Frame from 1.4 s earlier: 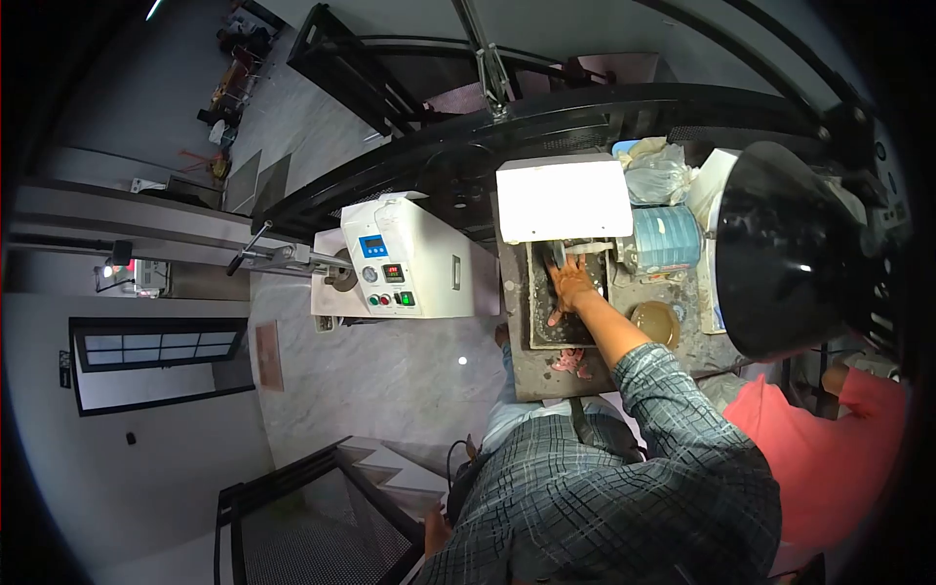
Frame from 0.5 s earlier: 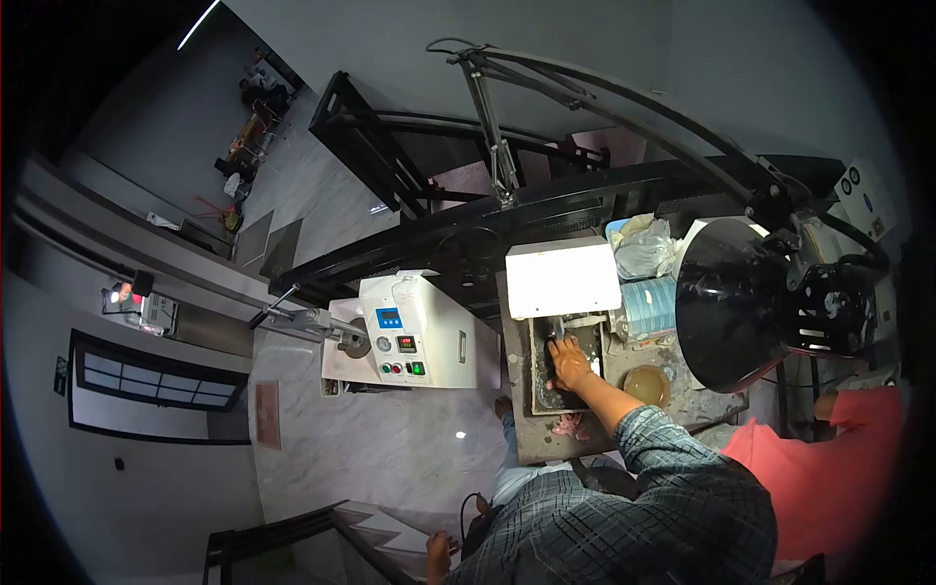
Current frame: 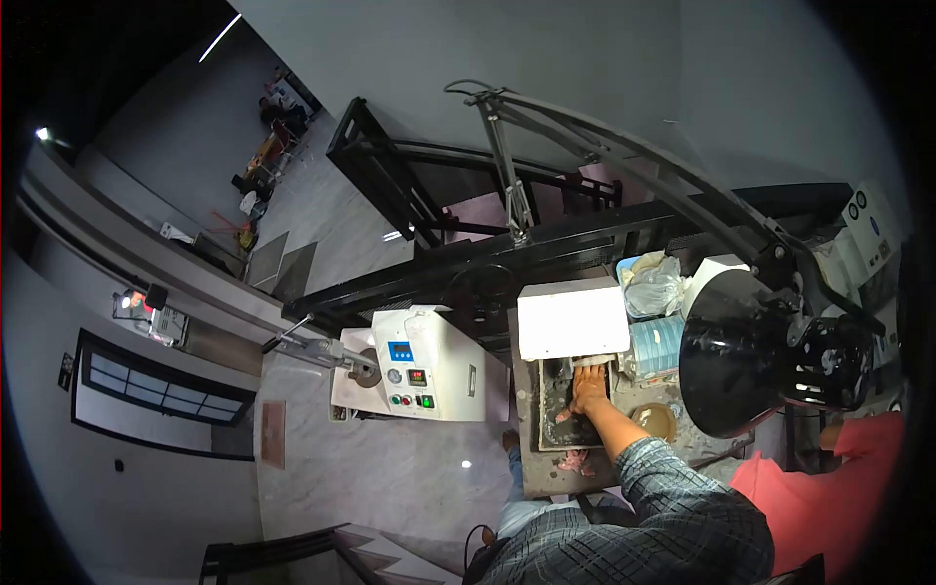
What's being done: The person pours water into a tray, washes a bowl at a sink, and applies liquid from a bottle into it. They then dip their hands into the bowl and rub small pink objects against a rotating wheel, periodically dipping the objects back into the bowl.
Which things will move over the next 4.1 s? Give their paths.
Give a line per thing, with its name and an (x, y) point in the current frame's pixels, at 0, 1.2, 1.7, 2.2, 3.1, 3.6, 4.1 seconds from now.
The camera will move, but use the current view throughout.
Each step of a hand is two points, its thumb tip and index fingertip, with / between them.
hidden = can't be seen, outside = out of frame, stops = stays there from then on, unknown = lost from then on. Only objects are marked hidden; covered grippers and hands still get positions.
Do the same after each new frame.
left hand: (467, 575)/(460, 572) (562, 428)/(531, 401) (565, 433)/(535, 401) (562, 432)/(535, 400) stops
right hand: (565, 413)/(583, 356) (571, 394)/(580, 377) (564, 387)/(567, 354) (563, 409)/(556, 387) (576, 398)/(591, 382) (574, 416)/(586, 404) (572, 394)/(580, 375)

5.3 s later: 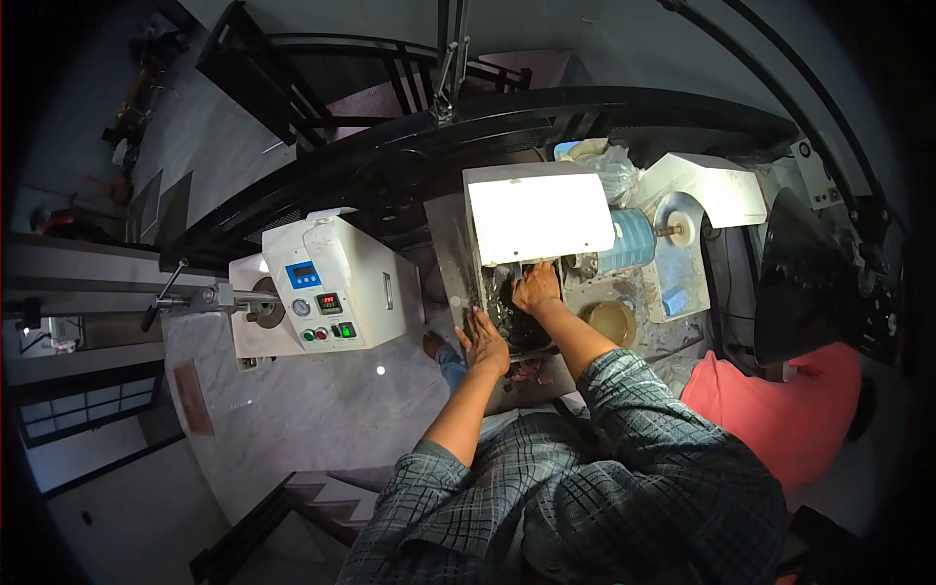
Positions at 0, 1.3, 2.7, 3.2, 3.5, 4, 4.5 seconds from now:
left hand: (494, 349)/(478, 310) (501, 348)/(478, 309) (502, 344)/(478, 307) (513, 341)/(475, 306) stops
right hand: (517, 276)/(532, 266) (526, 323)/(530, 318) (494, 308)/(494, 285) (512, 276)/(528, 249) (503, 281)/(512, 258) (500, 282)/(508, 256) (498, 293)/(501, 275)

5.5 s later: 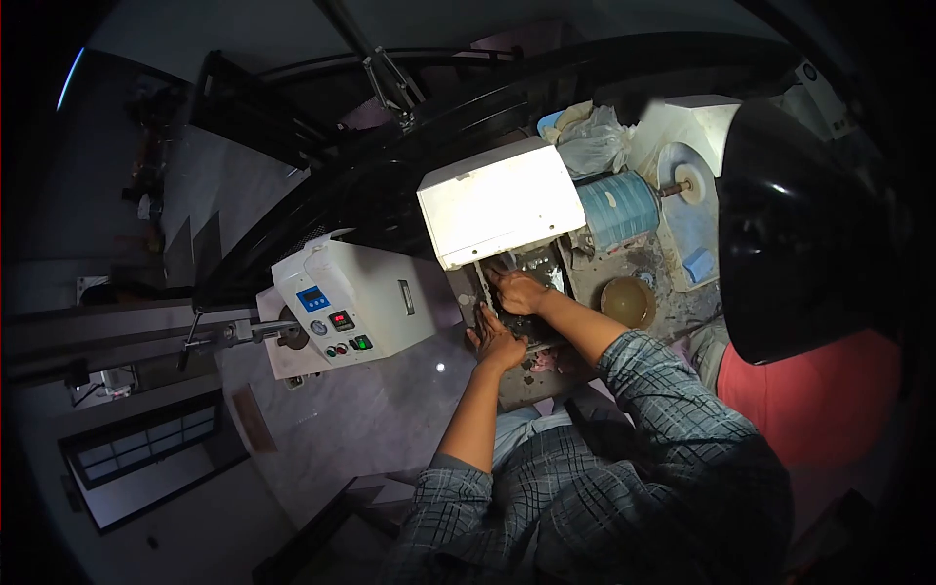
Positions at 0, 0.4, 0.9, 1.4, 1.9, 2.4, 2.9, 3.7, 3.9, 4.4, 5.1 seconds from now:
small pink denture piece: hidden hidden hidden hidden hidden hidden hidden hidden (539, 368) (503, 364) (494, 359)
left hand: (525, 333)/(478, 303) (523, 336)/(484, 305) (522, 337)/(479, 304) (522, 336)/(478, 304) (522, 341)/(481, 304) (515, 344)/(485, 315) (563, 389)/(563, 386) (574, 383)/(577, 376) (549, 380)/(550, 373) (506, 366)/(507, 359) (496, 351)/(479, 337)
right hand: (505, 293)/(489, 262) (512, 311)/(499, 291) (546, 340)/(548, 330) (537, 313)/(538, 302) (526, 325)/(517, 285) (543, 302)/(542, 290) (532, 315)/(535, 295) (512, 314)/(504, 283) (536, 320)/(534, 303) (522, 324)/(539, 300) (520, 334)/(505, 295)

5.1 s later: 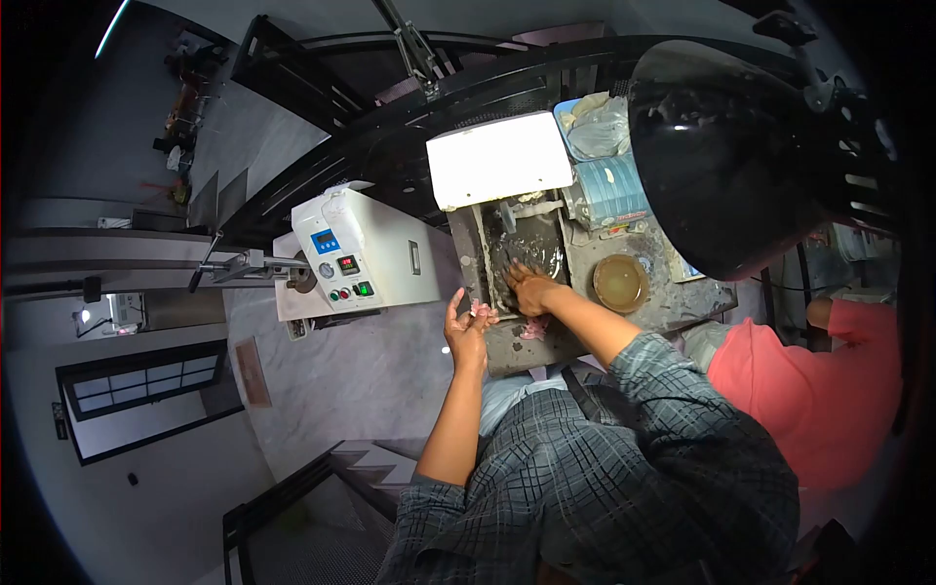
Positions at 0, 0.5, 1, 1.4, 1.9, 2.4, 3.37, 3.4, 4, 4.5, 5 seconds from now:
left hand: (485, 303)/(471, 289) (481, 298)/(476, 294) (480, 298)/(477, 297) (477, 294)/(475, 292) (476, 294)/(475, 292) (497, 299)/(497, 295) stops
right hand: (514, 298)/(505, 259) (519, 300)/(507, 270) (541, 262)/(542, 244) (522, 272)/(531, 258) (514, 276)/(522, 268) (519, 238)/(538, 224) (518, 268)/(523, 245) (517, 269)/(521, 245) (523, 258)/(523, 244) (507, 208)/(511, 187) (511, 213)/(510, 193)

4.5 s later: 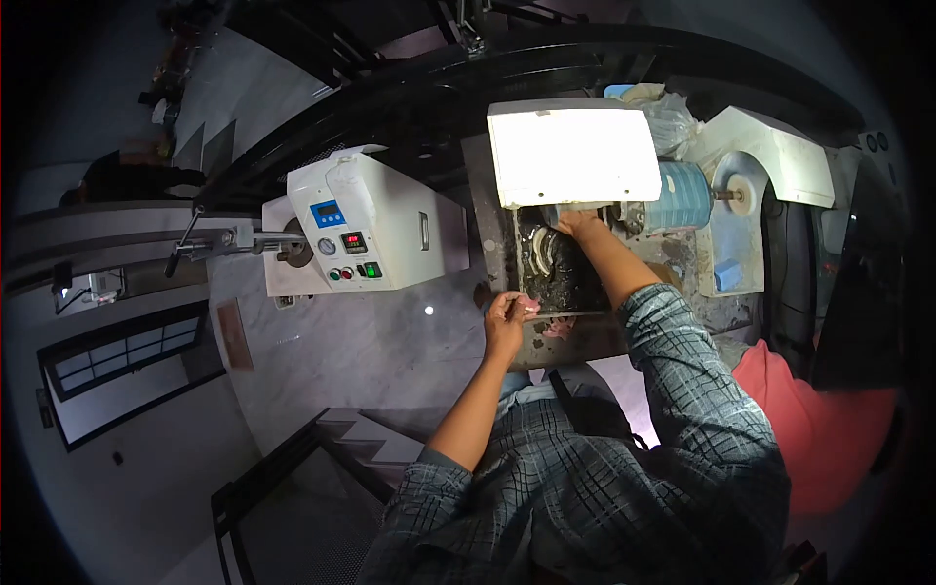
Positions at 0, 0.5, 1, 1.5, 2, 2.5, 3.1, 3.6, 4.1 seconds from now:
right hand: (546, 194)/(550, 170) (549, 200)/(549, 177) (552, 217)/(561, 191) (536, 213)/(545, 197) (533, 237)/(542, 214) (524, 216)/(523, 197) (533, 256)/(528, 221) (529, 234)/(525, 204) (541, 281)/(533, 257)

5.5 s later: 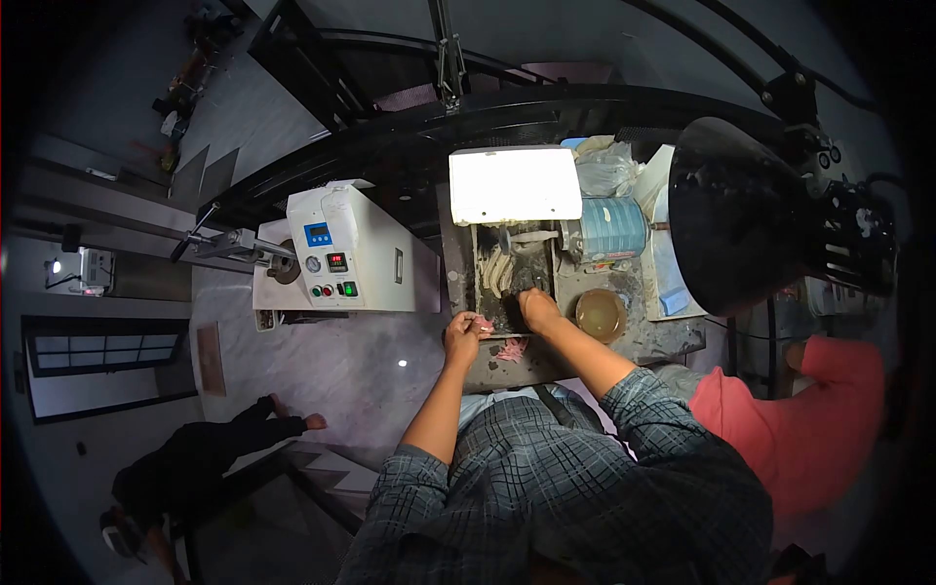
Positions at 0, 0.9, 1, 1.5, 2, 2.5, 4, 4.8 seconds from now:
right hand: (526, 302)/(527, 300) (531, 291)/(529, 265) (523, 296)/(526, 262) (523, 287)/(526, 284) (524, 294)/(524, 283) (515, 299)/(517, 299) (523, 305)/(523, 294) (509, 297)/(517, 280)

